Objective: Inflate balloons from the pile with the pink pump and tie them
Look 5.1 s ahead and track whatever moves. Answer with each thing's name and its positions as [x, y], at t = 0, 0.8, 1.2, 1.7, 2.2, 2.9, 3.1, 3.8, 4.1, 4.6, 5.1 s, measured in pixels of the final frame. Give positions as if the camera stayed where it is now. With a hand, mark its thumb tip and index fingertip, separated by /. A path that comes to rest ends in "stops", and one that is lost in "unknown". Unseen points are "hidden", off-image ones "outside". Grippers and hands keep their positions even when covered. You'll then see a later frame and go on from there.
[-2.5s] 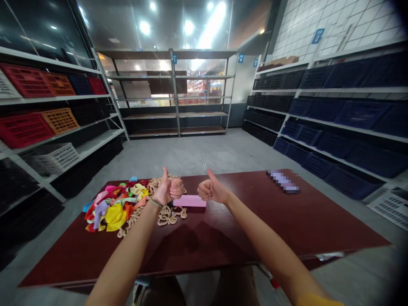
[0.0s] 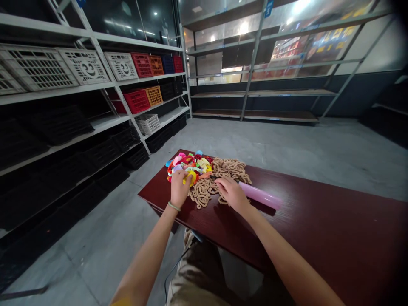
yellow balloon: [191, 177] [237, 176] [247, 192] [243, 184] [219, 162] [207, 162] [207, 162] [215, 166] [210, 155] [208, 138] [184, 134]
pink hand pump: [256, 195] [256, 195] [256, 195] [252, 193] [249, 192] [256, 192] [255, 192] [254, 189] [260, 189] stops
left hand: [190, 175]/[190, 176] [235, 169]/[232, 169] [248, 198]/[250, 211] [238, 178]/[246, 182] [227, 160]/[223, 155] [217, 160]/[212, 156] [217, 160]/[212, 156] [224, 156]/[230, 161] [218, 143]/[223, 152] [240, 145]/[241, 156] [209, 131]/[210, 140]
right hand: [219, 184]/[214, 184] [255, 191]/[253, 196] [249, 184]/[248, 185] [249, 189]/[247, 189] [263, 200]/[256, 185] [266, 203]/[260, 186] [265, 203]/[259, 187] [256, 199]/[257, 186] [261, 200]/[260, 186] stops

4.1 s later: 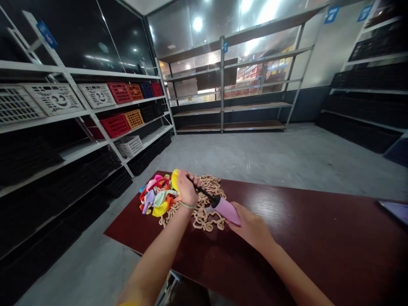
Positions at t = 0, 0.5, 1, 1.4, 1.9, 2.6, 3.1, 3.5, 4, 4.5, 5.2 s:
yellow balloon: [175, 179] [169, 163] [144, 162] [181, 164] [155, 160] [153, 157] [172, 165] [163, 162] [155, 163] [174, 181] [171, 184]
left hand: [179, 167]/[187, 175] [198, 167]/[202, 177] [168, 156]/[172, 165] [209, 170]/[213, 182] [181, 159]/[184, 165] [174, 153]/[179, 163] [189, 163]/[193, 173] [189, 164]/[195, 174] [176, 157]/[181, 164] [194, 176]/[200, 184] [195, 182]/[201, 189]
right hand: [231, 220]/[229, 204] [230, 219]/[231, 203] [231, 216]/[231, 204] [232, 217]/[233, 204] [232, 219]/[232, 206] [225, 222]/[226, 208] [224, 222]/[223, 208] [228, 219]/[230, 205] [226, 220]/[227, 205] [238, 214]/[236, 201] [239, 213]/[235, 199]

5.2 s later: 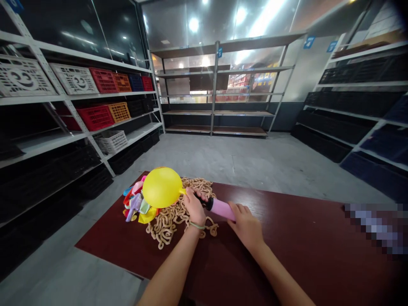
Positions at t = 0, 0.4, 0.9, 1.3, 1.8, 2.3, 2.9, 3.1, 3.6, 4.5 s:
yellow balloon: [163, 187] [150, 196] [162, 190] [156, 189] [153, 194] [162, 184] [163, 180] [159, 189] [159, 189] [158, 185]
pink hand pump: [222, 209] [246, 205] [234, 205] [231, 209] [248, 205] [226, 206] [224, 210] [234, 205] [224, 208] [231, 207]
right hand: [232, 218]/[228, 204] [256, 210]/[254, 200] [246, 211]/[243, 200] [241, 215]/[240, 205] [258, 209]/[256, 199] [238, 215]/[235, 203] [233, 218]/[229, 206] [244, 212]/[241, 201] [235, 216]/[231, 203] [241, 214]/[237, 202]

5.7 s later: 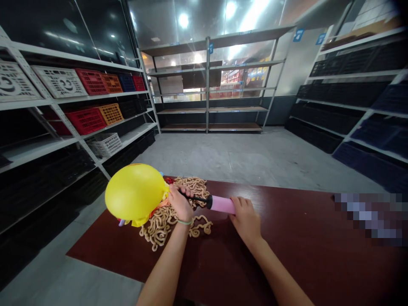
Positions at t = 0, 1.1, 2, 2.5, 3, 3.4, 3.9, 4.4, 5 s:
yellow balloon: [136, 192] [150, 183] [141, 184] [148, 191] [143, 194] [136, 202] [146, 181] [135, 193] [140, 187]
pink hand pump: [222, 205] [226, 203] [235, 201] [224, 202] [228, 203] [234, 201] [221, 205] [230, 202] [238, 201]
left hand: [172, 183]/[178, 190] [182, 181]/[190, 189] [173, 178]/[179, 186] [185, 182]/[193, 190] [180, 183]/[187, 190] [177, 182]/[186, 189] [190, 182]/[197, 191] [176, 181]/[183, 187] [177, 179]/[182, 186]
right hand: [234, 211]/[230, 199] [238, 209]/[234, 199] [248, 206]/[244, 195] [237, 210]/[232, 197] [240, 209]/[236, 198] [246, 206]/[240, 194] [231, 212]/[226, 199] [242, 207]/[238, 196] [250, 206]/[246, 197]

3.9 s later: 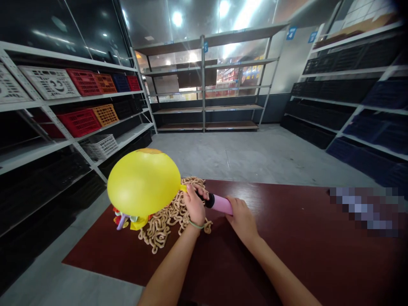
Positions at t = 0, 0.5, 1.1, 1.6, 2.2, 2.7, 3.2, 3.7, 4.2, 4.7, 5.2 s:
yellow balloon: [144, 183] [134, 196] [139, 189] [145, 192] [149, 186] [138, 185] [140, 183] [123, 191] [138, 183] [124, 191] [136, 196]
pink hand pump: [221, 204] [232, 201] [239, 201] [225, 203] [222, 204] [229, 204] [208, 209] [227, 203] [209, 207] [219, 206] [206, 215]
left hand: [189, 182]/[197, 191] [176, 181]/[182, 188] [176, 180]/[181, 186] [184, 182]/[190, 189] [188, 183]/[193, 190] [174, 183]/[178, 188] [177, 183]/[182, 190] [162, 184]/[169, 190] [176, 184]/[183, 191] [167, 184]/[173, 192] [172, 179]/[180, 185]
right hand: [231, 211]/[226, 198] [242, 205]/[237, 195] [250, 204]/[246, 195] [237, 209]/[231, 196] [231, 211]/[227, 200] [243, 207]/[237, 196] [222, 218]/[216, 202] [243, 206]/[238, 194] [228, 214]/[221, 198] [234, 209]/[229, 197] [220, 213]/[217, 195]

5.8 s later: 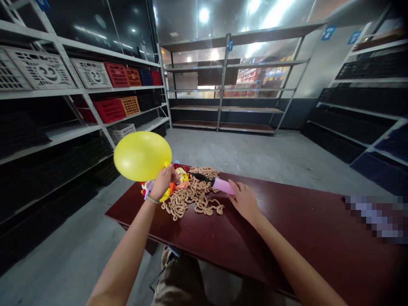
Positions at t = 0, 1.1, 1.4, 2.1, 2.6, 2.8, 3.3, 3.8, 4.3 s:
yellow balloon: [143, 156] [186, 155] [195, 151] [237, 162] [254, 174] [266, 178] [265, 176] [251, 149] [241, 141]
pink hand pump: [222, 185] [228, 195] stops
short tan rope piece: hidden [217, 208] [229, 202] [274, 191] [247, 158] [224, 158] [230, 165] [234, 166] [230, 172]
left hand: [174, 164]/[174, 175] [197, 185]/[192, 192] [205, 187]/[199, 192] [220, 190]/[214, 192] [228, 196]/[223, 198] [230, 196]/[224, 195] [223, 179]/[219, 181] [230, 167]/[231, 178] [231, 163]/[225, 177]
right hand: [230, 193]/[229, 180] [223, 209]/[219, 207] [233, 202]/[231, 202] [284, 177]/[279, 181] [247, 135]/[247, 135] [229, 140]/[228, 140] [239, 158]/[234, 162] [245, 160]/[240, 163] [237, 170]/[233, 169]

